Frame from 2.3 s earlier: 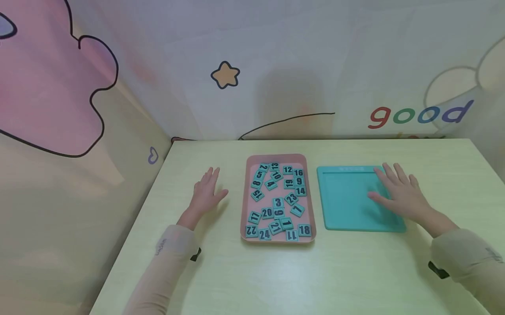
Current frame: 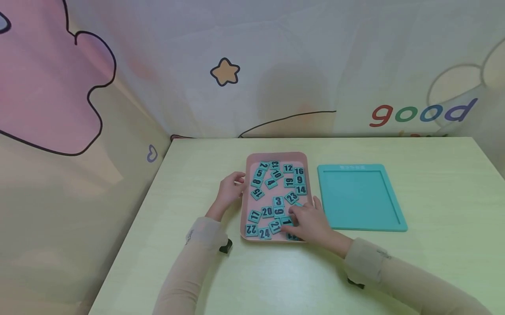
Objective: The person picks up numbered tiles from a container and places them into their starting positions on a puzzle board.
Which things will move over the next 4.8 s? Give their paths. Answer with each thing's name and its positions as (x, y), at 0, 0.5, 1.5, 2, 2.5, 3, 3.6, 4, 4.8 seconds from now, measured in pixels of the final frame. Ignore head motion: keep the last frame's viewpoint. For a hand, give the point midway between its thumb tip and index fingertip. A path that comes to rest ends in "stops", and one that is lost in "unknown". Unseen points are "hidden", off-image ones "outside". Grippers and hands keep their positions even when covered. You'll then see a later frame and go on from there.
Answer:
teal number 1 tile: (286, 222) (287, 222) (283, 217) (285, 214) (286, 210) (301, 191) (326, 176) stops
right hand: (287, 221) (286, 222) (285, 217) (285, 213) (287, 206) (300, 189) (323, 175) (329, 174) (328, 175)

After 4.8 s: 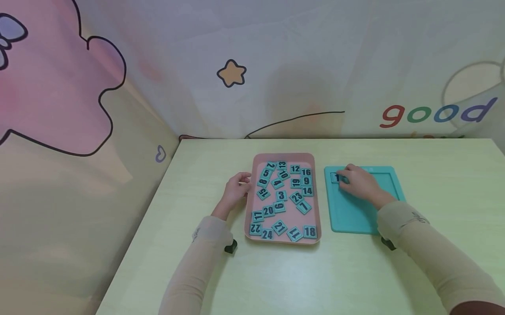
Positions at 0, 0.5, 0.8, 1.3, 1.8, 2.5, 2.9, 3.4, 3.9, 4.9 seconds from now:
right hand: (336, 177) (333, 170) (321, 161) (291, 154) (278, 158) (270, 165) (270, 164) (272, 167) stops

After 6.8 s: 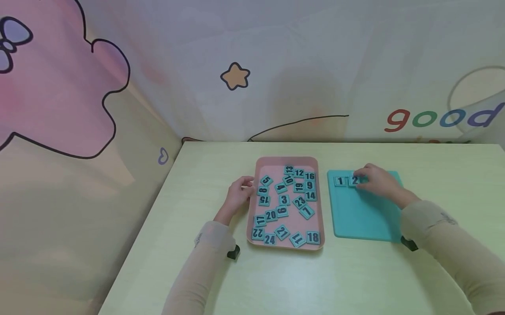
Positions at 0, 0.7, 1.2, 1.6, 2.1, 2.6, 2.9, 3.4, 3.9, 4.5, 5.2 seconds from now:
right hand: (351, 179) (347, 180) (344, 177) (342, 173) (335, 168) (320, 171) (306, 173) (288, 180) (282, 194) (279, 213) (279, 231)

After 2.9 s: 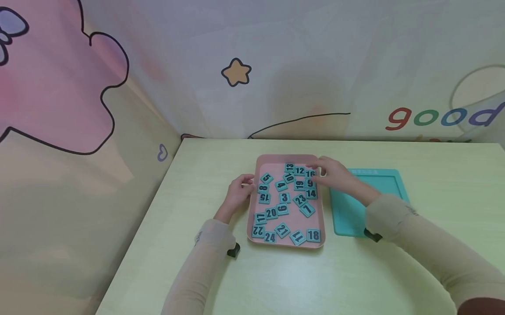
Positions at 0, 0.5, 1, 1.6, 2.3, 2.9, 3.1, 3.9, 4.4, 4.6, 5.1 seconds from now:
teal number 3 tile: (284, 198) (284, 198) (284, 198) (284, 198) (284, 198) (284, 198) (284, 198) (284, 198) (283, 197) (283, 197) (293, 189)
right hand: (307, 171) (289, 178) (283, 192) (280, 211) (279, 229) (281, 222) (281, 212) (283, 194) (284, 194) (285, 193) (294, 187)

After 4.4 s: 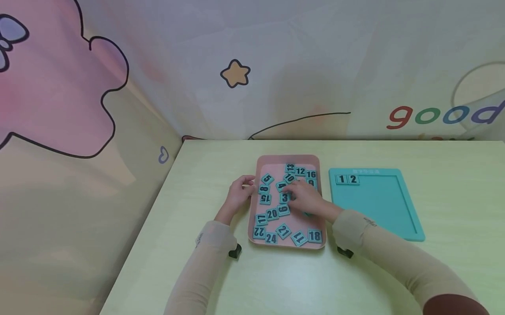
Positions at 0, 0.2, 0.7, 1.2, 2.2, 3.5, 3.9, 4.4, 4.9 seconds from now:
teal number 3 tile: (284, 198) (284, 198) (294, 190) (330, 180) (367, 180) hidden (365, 179) stops
right hand: (285, 194) (286, 194) (295, 187) (329, 177) (363, 178) (334, 173) (310, 177) (292, 183) (283, 184)

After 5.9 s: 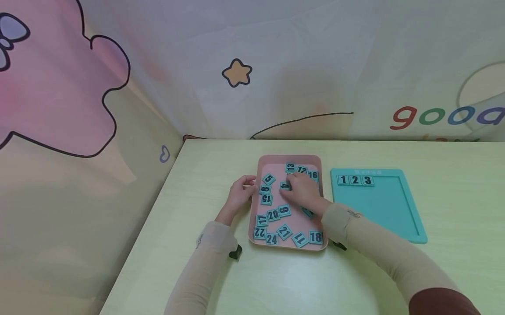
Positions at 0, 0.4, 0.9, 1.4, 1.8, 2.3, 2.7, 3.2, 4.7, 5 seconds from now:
teal number 4 tile: (285, 186) (286, 187) (282, 192) (282, 192) (283, 192) (302, 186) (332, 181) (367, 178) (380, 179) (378, 179)
right hand: (284, 186) (284, 189) (285, 189) (281, 190) (284, 190) (302, 184) (331, 178) (364, 176) (374, 178) (367, 175)

